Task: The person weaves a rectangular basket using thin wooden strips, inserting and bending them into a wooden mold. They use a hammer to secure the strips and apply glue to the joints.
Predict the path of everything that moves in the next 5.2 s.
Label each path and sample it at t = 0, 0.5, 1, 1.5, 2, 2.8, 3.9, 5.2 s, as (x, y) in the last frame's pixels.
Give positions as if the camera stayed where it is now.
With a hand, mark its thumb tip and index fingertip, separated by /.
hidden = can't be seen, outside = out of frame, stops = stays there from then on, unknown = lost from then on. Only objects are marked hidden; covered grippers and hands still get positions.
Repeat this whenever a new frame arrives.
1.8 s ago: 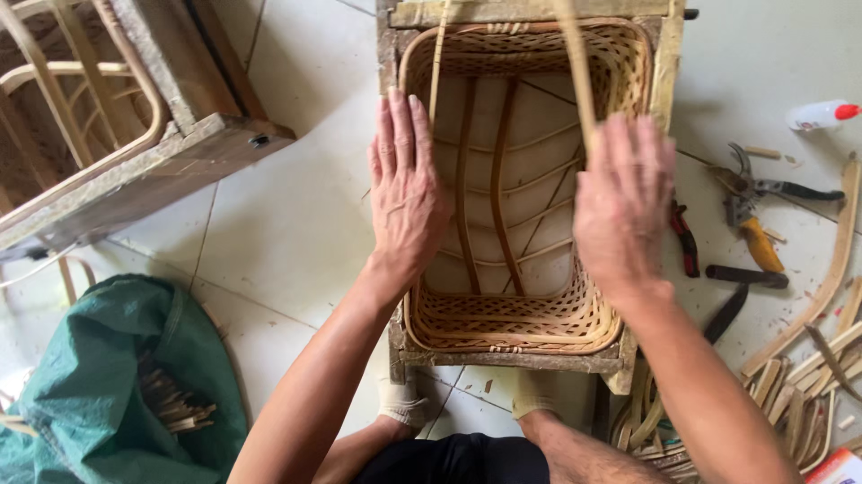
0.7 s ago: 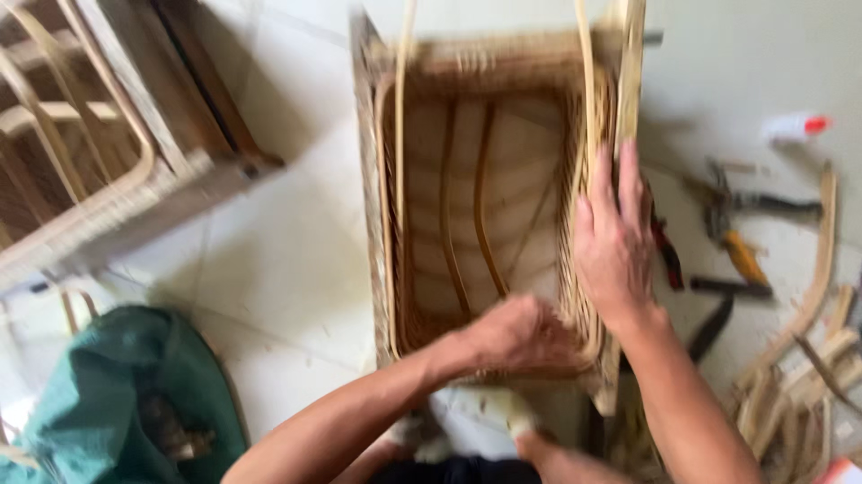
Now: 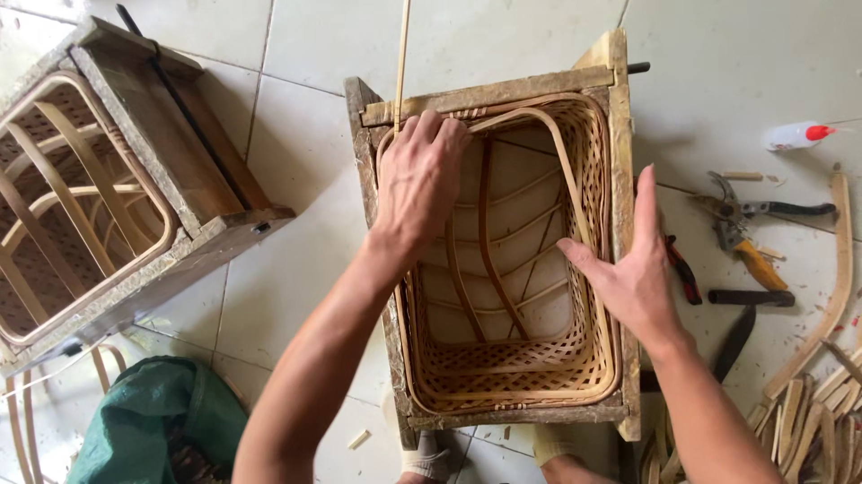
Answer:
long thin wooden rim strip: (585, 222) (595, 230) (594, 234) (604, 232) (605, 245) (615, 203) (619, 229) (593, 218)
left hand: (452, 144)/(452, 141) (465, 139)/(475, 131) (485, 136)/(499, 118) (484, 128)/(502, 102) (545, 134)/(509, 88) (404, 160)/(378, 96) (408, 173)/(379, 112) (389, 178)/(357, 120)
right hand: (561, 243)/(655, 166) (557, 168)/(648, 104) (569, 154)/(599, 113) (577, 152)/(602, 115) (582, 143)/(611, 121) (441, 389)/(457, 369) (457, 431)/(457, 386) (444, 307)/(442, 267)

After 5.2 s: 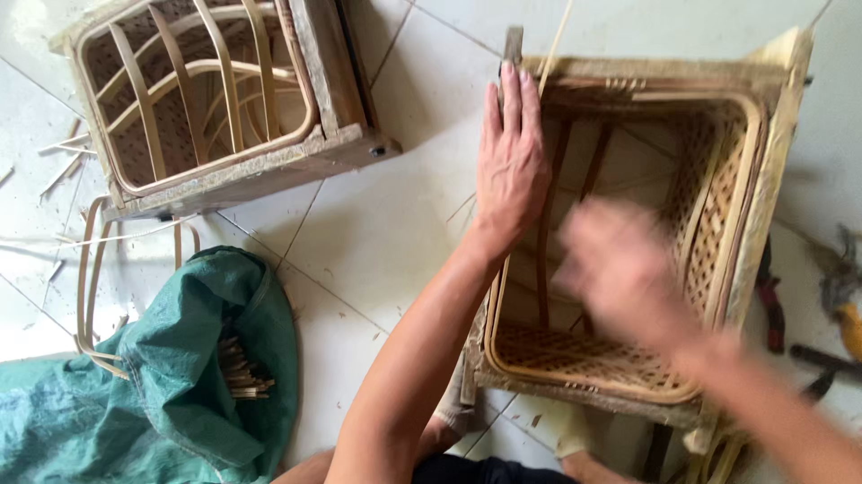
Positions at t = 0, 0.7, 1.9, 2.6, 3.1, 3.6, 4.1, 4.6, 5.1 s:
long thin wooden rim strip: (733, 222) (723, 231) (731, 231) (708, 232) (695, 244) (743, 234) (747, 221) (744, 206) (716, 207)
wooden mold with open woven basket: (628, 239) (628, 239) (629, 232) (647, 230) (649, 248) (640, 225) (631, 213) (628, 202) (603, 215)
pruning shears with yellow and black handles: (846, 285) (846, 285) (846, 285) (846, 285) (846, 285) (764, 243) (648, 184) (642, 162) (619, 159)
left hand: (526, 136)/(523, 71) (542, 124)/(481, 74) (518, 126)/(474, 71) (576, 117)/(610, 90) (566, 121)/(601, 98) (601, 107)/(630, 80) (613, 111)/(639, 78) (610, 109)/(637, 74) (599, 108)/(618, 80)
right hand: (550, 268)/(562, 229) (579, 92)/(590, 99) (684, 94)/(685, 77) (793, 130)/(825, 92) (816, 337)/outside unknown

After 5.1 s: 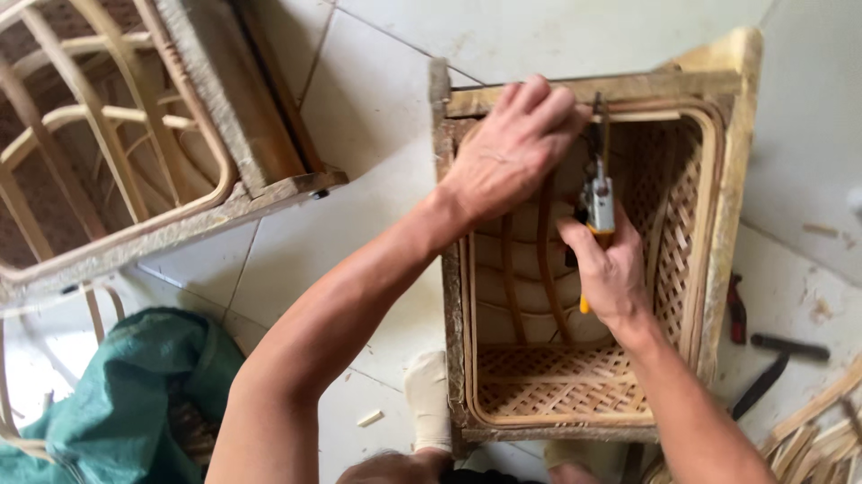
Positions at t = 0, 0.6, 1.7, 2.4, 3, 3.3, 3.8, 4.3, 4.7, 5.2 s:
long thin wooden rim strip: (698, 242) (711, 253) (711, 196) (714, 175) (700, 237) (700, 246) (686, 239) (702, 250) (705, 228) (715, 221)
wooden mold with open woven basket: (587, 258) (591, 261) (607, 243) (608, 230) (586, 254) (583, 256) (562, 249) (584, 248) (587, 234) (594, 233)
pruning shears with yellow and black handles: (599, 204) outside (854, 282) stops
dark metal hammer: (663, 449) (663, 449) (663, 449) (663, 449) (663, 449) (663, 449) (663, 449) (649, 434) (722, 446) (512, 430)
left hand: (569, 137)/(585, 106) (564, 133)/(609, 100) (588, 140)/(594, 113) (585, 137)/(598, 122) (577, 149)/(564, 141) (560, 144)/(573, 137) (581, 137)/(559, 135) (588, 148)/(576, 140) (590, 120)/(576, 115) (595, 106)/(595, 103)
right hand: (572, 227)/(578, 212) (826, 295)/(859, 300) (608, 115)/(605, 116) (609, 116)/(597, 118) (670, 121)/(700, 111) (687, 136)/(715, 110) (754, 406)/(756, 397) (636, 436)/(655, 422) outside/(724, 454) (547, 466)/(530, 424)

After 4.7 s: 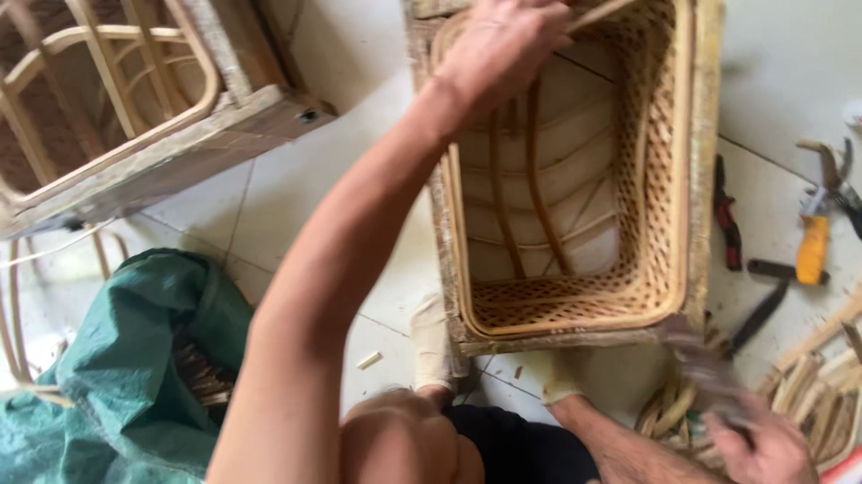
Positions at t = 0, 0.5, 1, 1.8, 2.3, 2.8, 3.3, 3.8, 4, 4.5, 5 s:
long thin wooden rim strip: (684, 141) (693, 131) (697, 131) (700, 134) (703, 139) (716, 140) (674, 143) (645, 115) (667, 114) (665, 104) (663, 91)
wooden mold with open woven basket: (568, 159) (576, 159) (572, 160) (566, 153) (581, 157) (592, 156) (545, 171) (549, 144) (540, 147) (540, 143) (539, 139)
dark metal hammer: (700, 366) (486, 351) (655, 298) (681, 277) (546, 279) (561, 294) (666, 373) (658, 353) stops
dark-bladed knife with wooden handle: (754, 320) (754, 320) (754, 320) (754, 320) (754, 320) (754, 320) (754, 320) (754, 320) (766, 323) (685, 371) (675, 348)
left hand: (569, 35)/(556, 31) (574, 20)/(575, 18) (577, 43)/(563, 35) (573, 43)/(561, 39) (571, 26)/(576, 18) (585, 32)/(577, 23) (520, 51)/(522, 48) (503, 26)/(493, 25) (497, 25)/(493, 21) (509, 24)/(493, 24) (506, 10)/(487, 17)
right hand: (697, 415)/(704, 380) (526, 388)/(511, 350) (662, 357)/(677, 324) (716, 327)/(720, 291) (575, 334)/(571, 299) (600, 349)/(600, 310) (642, 406)/(669, 400) (729, 363)/(735, 371) (757, 334)/(775, 338) (739, 399)/(688, 340) (694, 368)/(658, 309)

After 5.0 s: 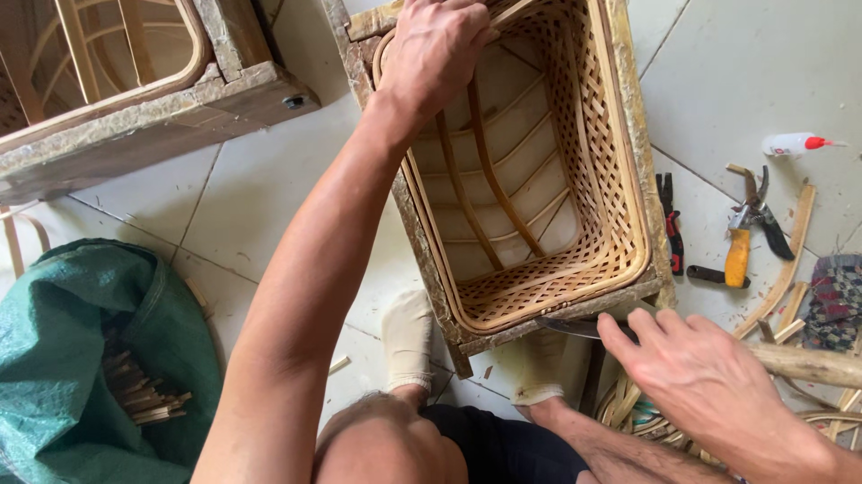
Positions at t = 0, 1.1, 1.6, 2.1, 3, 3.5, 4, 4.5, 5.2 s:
long thin wooden rim strip: (621, 121) hidden (619, 113) (621, 116) (620, 116) (619, 115) (616, 120) (615, 116) (600, 123)
wooden mold with open woven basket: (512, 155) hidden (510, 149) (514, 149) (508, 150) (505, 151) (502, 153) (496, 165) (490, 161)
dark-bladed knife with wooden handle: (646, 342) (633, 340) (637, 334) (617, 359) (649, 331) (644, 370) (661, 363) (721, 347) (655, 350)
right hand: (649, 362)/(616, 311) (678, 379)/(628, 316) (664, 353)/(624, 309) (639, 376)/(600, 320) (664, 359)/(626, 304) (652, 384)/(617, 330) (691, 381)/(649, 337) (711, 355)/(726, 340) (637, 280)/(627, 281)

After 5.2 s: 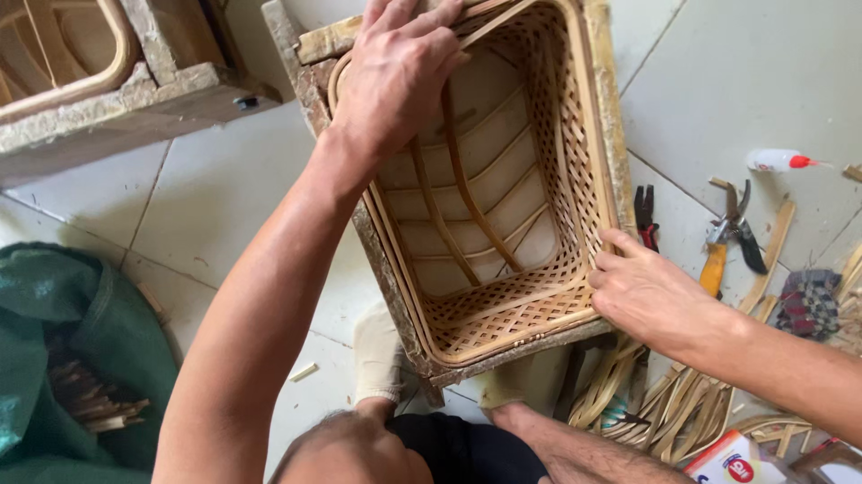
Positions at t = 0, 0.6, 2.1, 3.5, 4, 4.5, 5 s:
long thin wooden rim strip: (597, 141) (602, 153) (565, 154) (561, 171) (559, 185) (565, 198) (562, 188)
wooden mold with open woven basket: (478, 175) (481, 180) (478, 215) (476, 220) (481, 221) (495, 228) (492, 214)
left hand: (457, 56)/(445, 55) (465, 56)/(443, 50) (404, 103)/(414, 80) (406, 105)/(409, 92) (412, 104)/(413, 93) (423, 104)/(414, 54) (421, 96)/(420, 49)
right hand: (625, 303)/(615, 302) (627, 315)/(622, 313) (363, 223)/(358, 186) (348, 246)/(337, 212) (363, 245)/(346, 233) (564, 156)/(521, 142) (554, 159)/(514, 145)

